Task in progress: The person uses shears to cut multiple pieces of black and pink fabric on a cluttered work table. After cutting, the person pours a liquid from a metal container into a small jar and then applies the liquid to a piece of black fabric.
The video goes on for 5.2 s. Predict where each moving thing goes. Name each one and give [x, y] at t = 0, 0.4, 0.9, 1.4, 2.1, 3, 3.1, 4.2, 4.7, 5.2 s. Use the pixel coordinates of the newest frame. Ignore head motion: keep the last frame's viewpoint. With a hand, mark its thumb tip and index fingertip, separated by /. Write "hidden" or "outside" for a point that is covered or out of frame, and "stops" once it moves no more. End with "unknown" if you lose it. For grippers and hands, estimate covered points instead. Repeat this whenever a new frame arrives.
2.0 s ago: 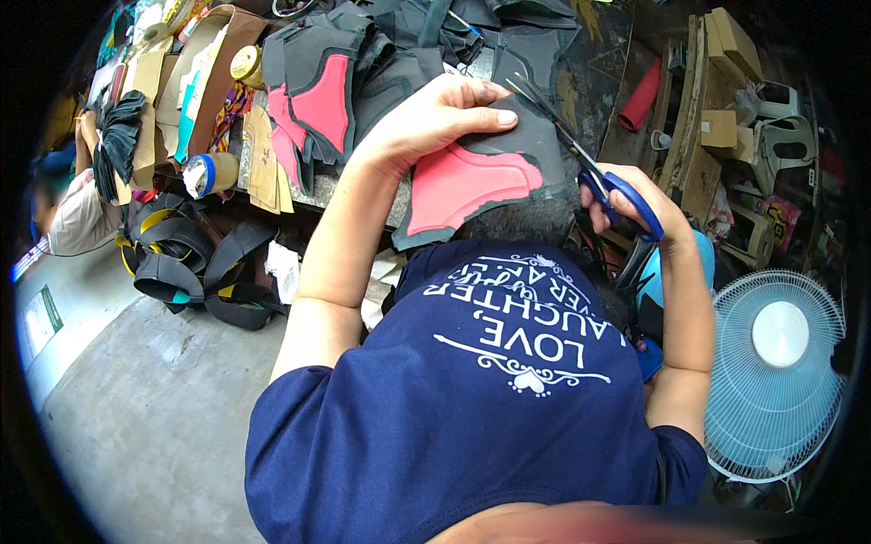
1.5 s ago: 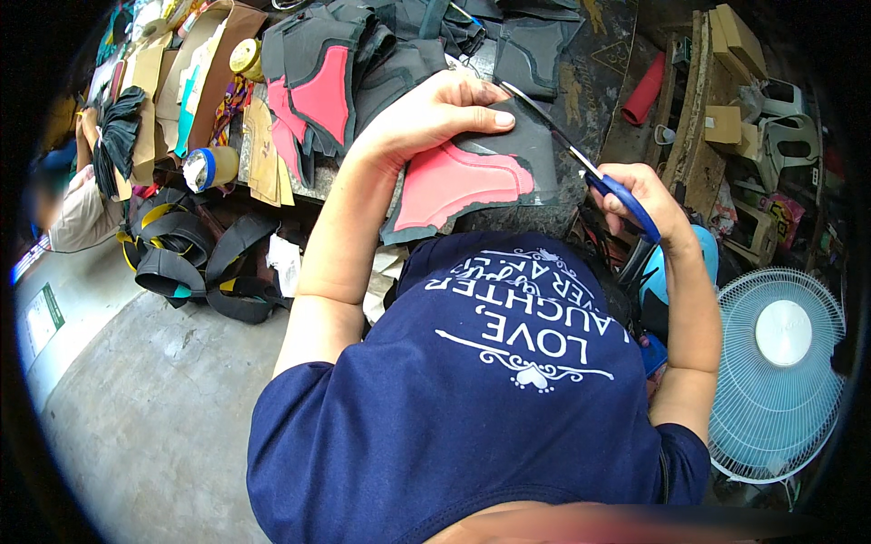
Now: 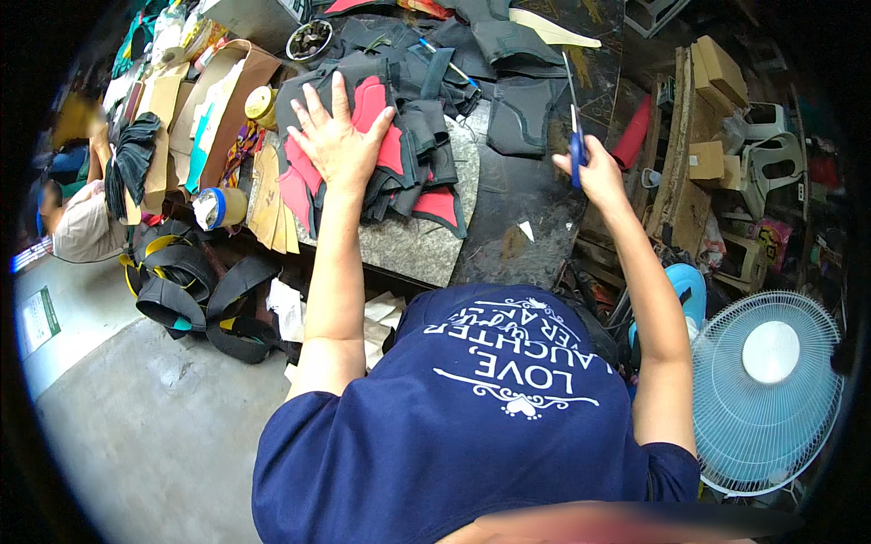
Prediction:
blue-handled shears: [574, 125] [566, 110] [595, 140] [569, 154] [551, 205] [579, 109] [574, 95] [516, 16] [510, 122] [506, 121]
black stitched fabric piece: [521, 117] [523, 121] [532, 166] [497, 209] [467, 206] [356, 97] [356, 97] [346, 114] stops
black fabric piece with pink panel: [517, 44] [517, 44] [517, 44] [517, 44] [517, 44] [517, 44] [517, 44] [490, 44] [486, 152] [485, 164]
left hand: [394, 110]/[337, 70] [374, 126]/[297, 91] [525, 186]/[521, 151] [512, 171]/[512, 157] [489, 166]/[493, 159] [370, 96]/[310, 65] [368, 97]/[305, 67] [511, 118]/[466, 65] [465, 129]/[450, 112] [471, 137]/[453, 123]
right hand: [551, 158]/[577, 155] [531, 146]/[544, 138] [578, 187]/[573, 177] [539, 206]/[550, 189] [564, 245]/[575, 249] [565, 140]/[579, 145] [561, 130]/[581, 129] [517, 53]/[532, 37] [518, 145]/[526, 169] [518, 141]/[543, 158]

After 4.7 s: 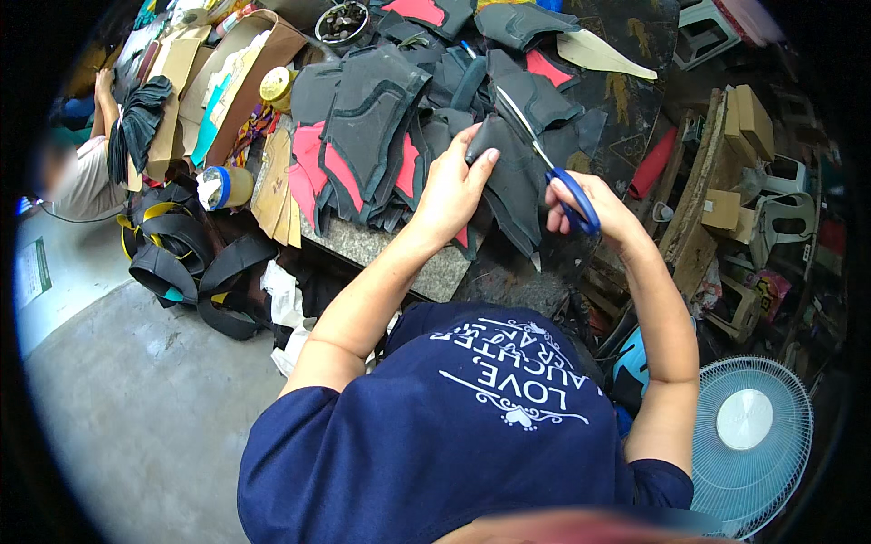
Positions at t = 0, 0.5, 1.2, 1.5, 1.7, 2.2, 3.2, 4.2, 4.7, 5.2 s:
blue-handled shears: [542, 152] [538, 150] [574, 179] [573, 227] [572, 227] [565, 229] [550, 126] [496, 57] [528, 72] [649, 119]
black fabric piece with pink panel: [510, 177] [507, 189] [513, 240] [490, 225] [489, 224] [485, 224] [378, 99] [361, 142] stops
black fabric piece with pink panel: [538, 92] [538, 92] [538, 92] [538, 92] [538, 92] [538, 92] [538, 92] [511, 72] [521, 69] [572, 148]
left hand: [494, 152]/[480, 128] [499, 163]/[482, 142] [540, 199]/[538, 185] [516, 184]/[517, 177] [515, 180]/[518, 171] [514, 185]/[516, 179] [397, 105]/[339, 64] unknown
right hand: [546, 179]/[548, 202] [547, 175]/[567, 195] [564, 237]/[565, 228] [590, 276]/[583, 270] [581, 274]/[587, 274] [569, 276]/[581, 273] [543, 166]/[571, 166] [494, 103]/[533, 81] [538, 97]/[552, 78] [612, 160]/[623, 144]

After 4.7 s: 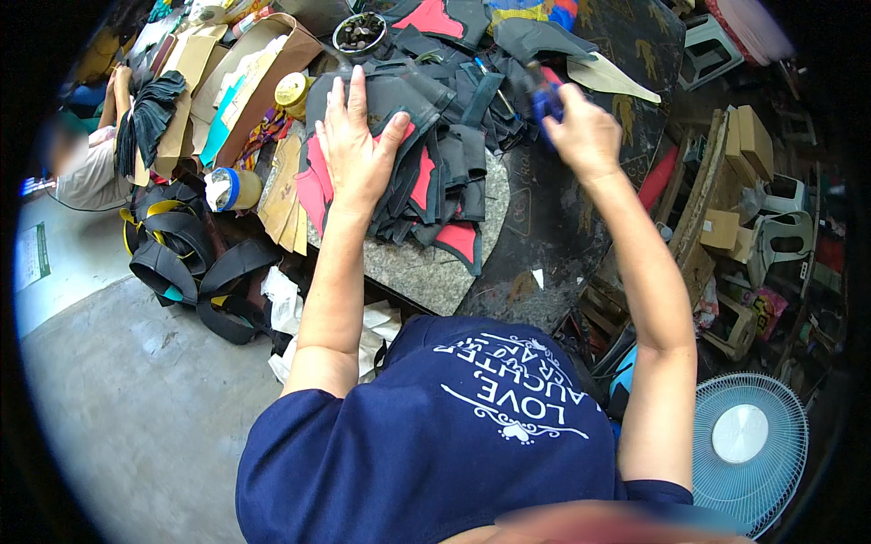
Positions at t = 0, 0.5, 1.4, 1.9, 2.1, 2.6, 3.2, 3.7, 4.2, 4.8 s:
blue-handled shears: [539, 92] [654, 142] [563, 241] [559, 205] [577, 178] [588, 216] [576, 272] [572, 274] [570, 243] [542, 122]
black fabric piece with pink panel: [533, 90] [581, 168] [488, 203] [485, 199] [521, 197] [530, 288] [487, 273] [487, 270] [469, 246] [384, 129]
left hand: [413, 119]/[356, 70] [476, 201]/[436, 135] [483, 182]/[475, 157] [474, 179]/[468, 148] [498, 216]/[519, 178] [552, 244]/[543, 215] [527, 229]/[520, 212] [525, 230]/[520, 217] [468, 193]/[464, 175] [436, 147]/[373, 96]
right hand: [547, 117]/[561, 99] [618, 181]/[629, 166] [584, 266]/[558, 281] [578, 222]/[558, 252] [578, 208]/[559, 227] [566, 276]/[566, 248] [580, 318]/[590, 315] [564, 314]/[586, 314] [560, 277]/[570, 283] [531, 159]/[557, 155]

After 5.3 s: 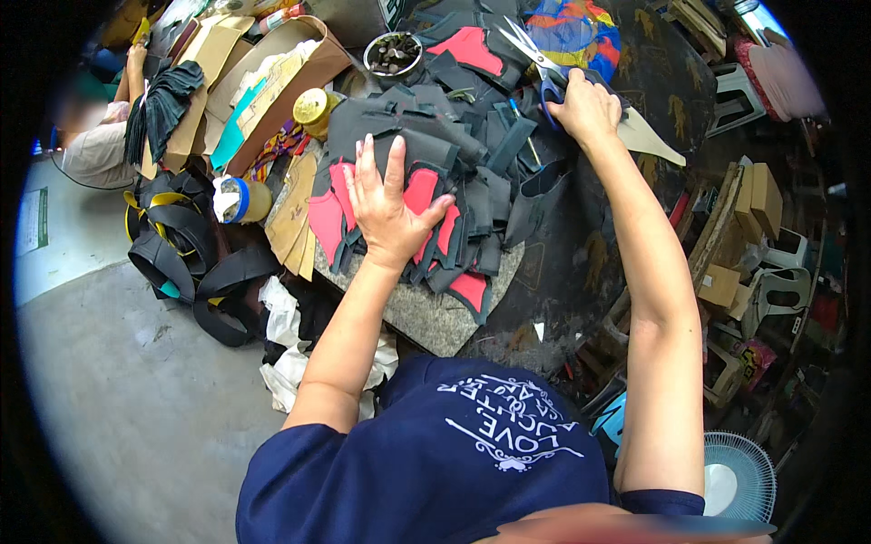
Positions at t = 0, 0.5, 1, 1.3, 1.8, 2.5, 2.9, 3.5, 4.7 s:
blue-handled shears: [544, 65] [674, 2] [763, 200] [609, 265] [614, 285] [556, 194] [637, 208] [647, 229] [664, 260]
black fabric piece with pink panel: [602, 98] [617, 54] [656, 214] [543, 293] [539, 300] stops
black fabric piece with pink panel: [472, 50] [535, 36] [579, 140] [551, 192] [551, 192] [546, 174] [570, 212] [570, 222] [571, 239]
small jar with yellow lid: [314, 112] [314, 112] [314, 112] [314, 112] [314, 112] [314, 112] [314, 112] [314, 112] [333, 72]
left hand: [457, 199]/[400, 137] [458, 192]/[401, 132] [457, 182]/[401, 123] [449, 184]/[389, 115] [446, 203]/[375, 137] [432, 196]/[361, 131] [316, 110]/[299, 109] [402, 195]/[349, 161] [333, 84]/[322, 69]
right hand: [549, 103]/[576, 81] [647, 15]/[652, 0] [705, 210]/[723, 207] [584, 289]/[594, 291] [588, 312]/[604, 308] [547, 213]/[567, 194] [593, 240]/[605, 227] [601, 253]/[613, 242] [618, 277]/[631, 265]

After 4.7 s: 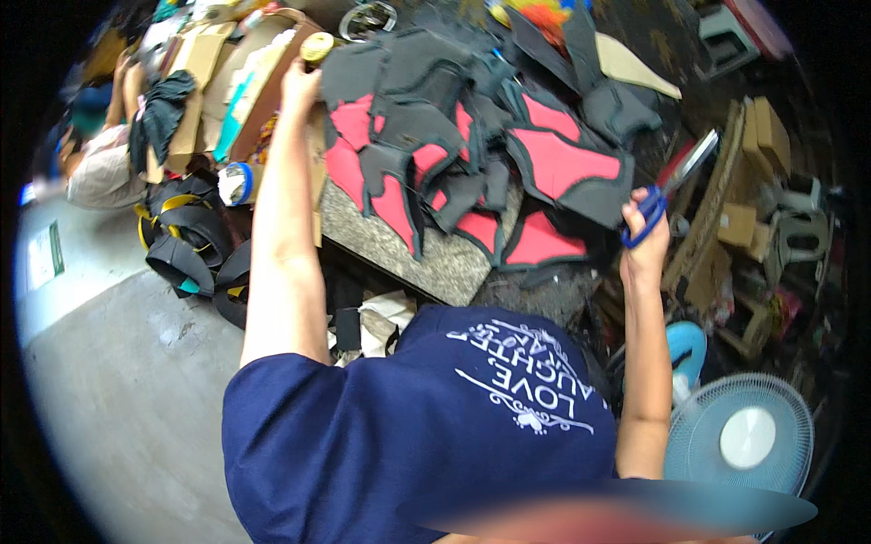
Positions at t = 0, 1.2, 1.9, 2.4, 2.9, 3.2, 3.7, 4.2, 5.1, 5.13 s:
blue-handled shears: [670, 184] [639, 210] [651, 217] [628, 245] [609, 279] [606, 280] [603, 281] [627, 248] [634, 197] [640, 200]
black fabric piece with pink panel: [547, 241] [547, 241] [547, 241] [547, 241] [547, 241] [547, 241] [547, 241] [547, 241] [567, 237] [571, 240]
black fabric piece with pink panel: [572, 174] [580, 236] [564, 228] [546, 264] [535, 256] [533, 256] [532, 259] [433, 111] [406, 119] [406, 119]
left hand: [321, 67]/[308, 56] [555, 242]/[583, 205] [572, 258]/[599, 251] [584, 242]/[578, 224] [575, 240]/[569, 220] [574, 238]/[570, 221] [572, 241]/[567, 222] [455, 82]/[400, 43] [531, 204]/[518, 146] [553, 227]/[548, 167]
right hand: [625, 206]/[637, 193] [611, 246]/[604, 232] [611, 253]/[613, 238] [598, 284]/[599, 273] [602, 314]/[612, 317] [599, 313]/[607, 321] [597, 313]/[607, 319] [611, 274]/[611, 286] [600, 228]/[619, 218] [605, 231]/[623, 218]

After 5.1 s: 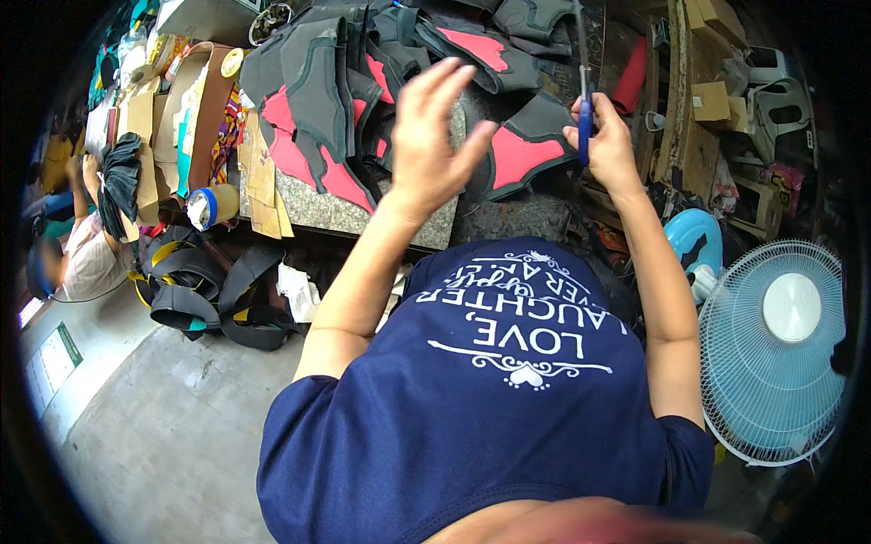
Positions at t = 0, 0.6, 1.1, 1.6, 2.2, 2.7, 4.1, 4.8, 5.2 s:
blue-handled shears: [585, 84] [561, 103] [543, 135] [536, 146] [546, 153] [543, 161] [552, 131] [576, 126] [583, 117]
black fabric piece with pink panel: [531, 147] [492, 164] [459, 150] [454, 154] [462, 160] [462, 165] [346, 68] [316, 56] [310, 67]
left hand: [492, 127]/[462, 72] [498, 129]/[491, 124] [465, 122]/[458, 107] [464, 112]/[462, 101] [470, 113]/[467, 102] [468, 119]/[471, 112] [307, 45]/[268, 39] [366, 56]/[293, 28] [473, 82]/[484, 70]
right hand: [561, 126]/[576, 108] [542, 153]/[545, 142] [577, 148]/[571, 182] [565, 182]/[553, 192] [569, 200]/[570, 202] [557, 203]/[568, 209] [563, 147]/[558, 177] [584, 150]/[580, 176] [593, 143]/[583, 169]

